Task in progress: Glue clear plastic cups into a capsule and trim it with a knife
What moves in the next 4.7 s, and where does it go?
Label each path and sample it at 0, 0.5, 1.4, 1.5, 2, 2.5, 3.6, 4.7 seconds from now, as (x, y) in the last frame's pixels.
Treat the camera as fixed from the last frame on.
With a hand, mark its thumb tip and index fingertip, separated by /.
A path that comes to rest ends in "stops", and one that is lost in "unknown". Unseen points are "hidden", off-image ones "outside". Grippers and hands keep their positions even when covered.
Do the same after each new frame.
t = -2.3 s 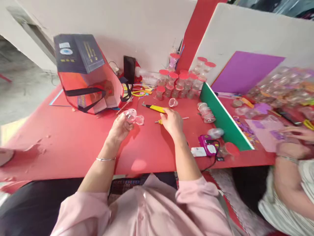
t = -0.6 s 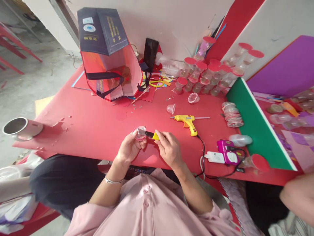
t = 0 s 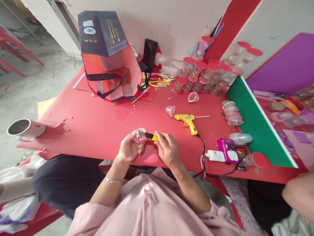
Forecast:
clear plastic cup capsule: (140, 136) (140, 136) (140, 131) (141, 131) (141, 134) (140, 135) (141, 129) (143, 134)
yellow and black utility knife: (154, 137) (154, 137) (159, 138) (161, 138) (155, 138) (156, 138) (159, 135) (159, 136)
left hand: (136, 131)/(146, 132) (136, 131)/(145, 132) (140, 131)/(141, 125) (139, 130)/(141, 124) (138, 130)/(146, 131) (137, 131)/(144, 134) (139, 128)/(141, 121) (140, 126)/(147, 136)
right hand: (157, 141)/(154, 131) (157, 142)/(156, 131) (164, 143)/(161, 133) (164, 143)/(163, 133) (159, 143)/(158, 130) (160, 143)/(160, 131) (162, 139)/(160, 127) (161, 140)/(160, 128)

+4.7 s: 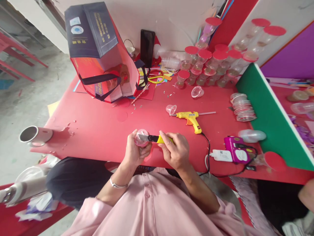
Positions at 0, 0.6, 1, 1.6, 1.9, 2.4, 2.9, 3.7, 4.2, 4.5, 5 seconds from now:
clear plastic cup capsule: (142, 138) (141, 133) (142, 129) (145, 131) (145, 134) (136, 143) (143, 132) (147, 121) (144, 119) (146, 118) (149, 120)
yellow and black utility knife: (158, 139) (163, 135) (161, 136) (157, 138) (158, 139) (192, 120) (156, 139) (165, 125) (165, 123) (163, 124) (161, 125)
left hand: (138, 129)/(146, 139) (139, 125)/(147, 132) (139, 120)/(146, 126) (141, 120)/(149, 127) (143, 124)/(150, 133) (140, 127)/(148, 139) (139, 119)/(148, 130) (147, 110)/(158, 115) (143, 108)/(151, 116) (145, 108)/(151, 113) (147, 109)/(154, 118)
right hand: (161, 143)/(160, 130) (166, 139)/(163, 129) (165, 139)/(160, 133) (160, 142)/(158, 130) (160, 143)/(159, 132) (189, 130)/(191, 119) (160, 144)/(157, 133) (170, 124)/(164, 122) (169, 124)/(165, 123) (165, 128)/(163, 120) (161, 130)/(161, 119)

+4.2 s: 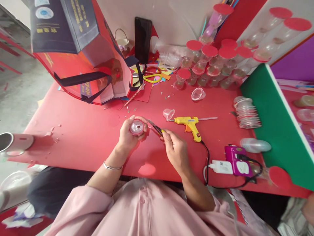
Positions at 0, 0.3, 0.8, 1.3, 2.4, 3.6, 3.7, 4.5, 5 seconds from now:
clear plastic cup capsule: (137, 128) (139, 126) (143, 127) (141, 131) (136, 127) (132, 130) (130, 126) (140, 125) (143, 125)
yellow and black utility knife: (161, 132) (158, 134) (156, 135) (157, 135) (162, 129) (168, 115) (170, 116) (161, 133) (155, 134)
left hand: (136, 114)/(145, 124) (138, 114)/(145, 119) (141, 115)/(149, 125) (140, 119)/(147, 132) (134, 116)/(146, 124) (134, 118)/(149, 118) (130, 115)/(144, 118) (138, 114)/(146, 121) (139, 114)/(146, 118)
right hand: (165, 134)/(161, 131) (160, 138)/(158, 129) (156, 140)/(156, 128) (162, 137)/(163, 125) (167, 131)/(162, 127) (160, 118)/(169, 106) (165, 119)/(171, 109) (163, 137)/(160, 125) (156, 139)/(155, 127)

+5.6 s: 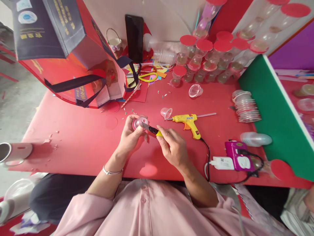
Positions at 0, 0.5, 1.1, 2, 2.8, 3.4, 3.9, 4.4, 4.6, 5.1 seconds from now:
clear plastic cup capsule: (140, 124) (139, 125) (137, 127) (140, 123) (139, 128) (140, 130) (141, 131) (139, 130) (136, 132) (140, 127)
yellow and black utility knife: (158, 132) (157, 134) (157, 134) (158, 133) (152, 138) (152, 139) (154, 137) (156, 135) (173, 123) (152, 136)
left hand: (142, 126)/(140, 120) (146, 131)/(142, 119) (145, 131)/(140, 124) (143, 128)/(139, 115) (130, 114)/(145, 125) (134, 116)/(145, 129) (138, 118)/(145, 133) (136, 118)/(144, 133) (136, 119)/(143, 133) (135, 116)/(145, 127)
right hand: (159, 137)/(156, 126) (159, 138)/(156, 127) (159, 139)/(155, 128) (160, 138)/(157, 127) (153, 142)/(151, 131) (154, 143)/(151, 131) (155, 141)/(153, 130) (157, 139)/(155, 128) (170, 130)/(171, 119) (153, 141)/(151, 129)

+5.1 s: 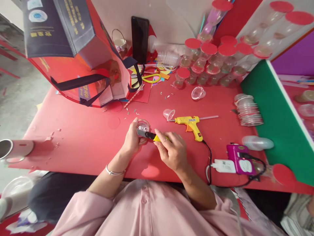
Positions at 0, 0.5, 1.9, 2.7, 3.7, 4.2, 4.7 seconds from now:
left hand: (138, 117)/(148, 127) (135, 118)/(144, 129) (136, 119)/(144, 117) (139, 122)/(148, 121) (136, 118)/(144, 124) stops

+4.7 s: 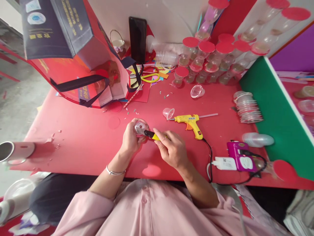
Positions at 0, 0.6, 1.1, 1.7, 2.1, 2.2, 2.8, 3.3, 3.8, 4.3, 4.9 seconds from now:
yellow and black utility knife: (154, 136) (163, 128) (160, 134) (156, 136) (156, 137) (156, 136) (168, 127) (155, 136) (155, 136) (157, 133) (155, 136)
left hand: (138, 117)/(144, 125) (135, 120)/(144, 129) (138, 120)/(147, 122) (137, 116)/(147, 125) (142, 119)/(149, 130) (143, 119)/(149, 131) (138, 117)/(147, 130) (141, 118)/(147, 127) (138, 115)/(148, 123) (138, 116)/(148, 126) (138, 116)/(148, 127)
right hand: (157, 140)/(153, 129) (169, 134)/(168, 121) (163, 139)/(159, 126) (159, 141)/(156, 129) (161, 141)/(157, 129) (161, 140)/(157, 129) (173, 132)/(172, 119) (159, 141)/(155, 129) (159, 140)/(155, 129) (161, 138)/(158, 126) (158, 141)/(154, 129)

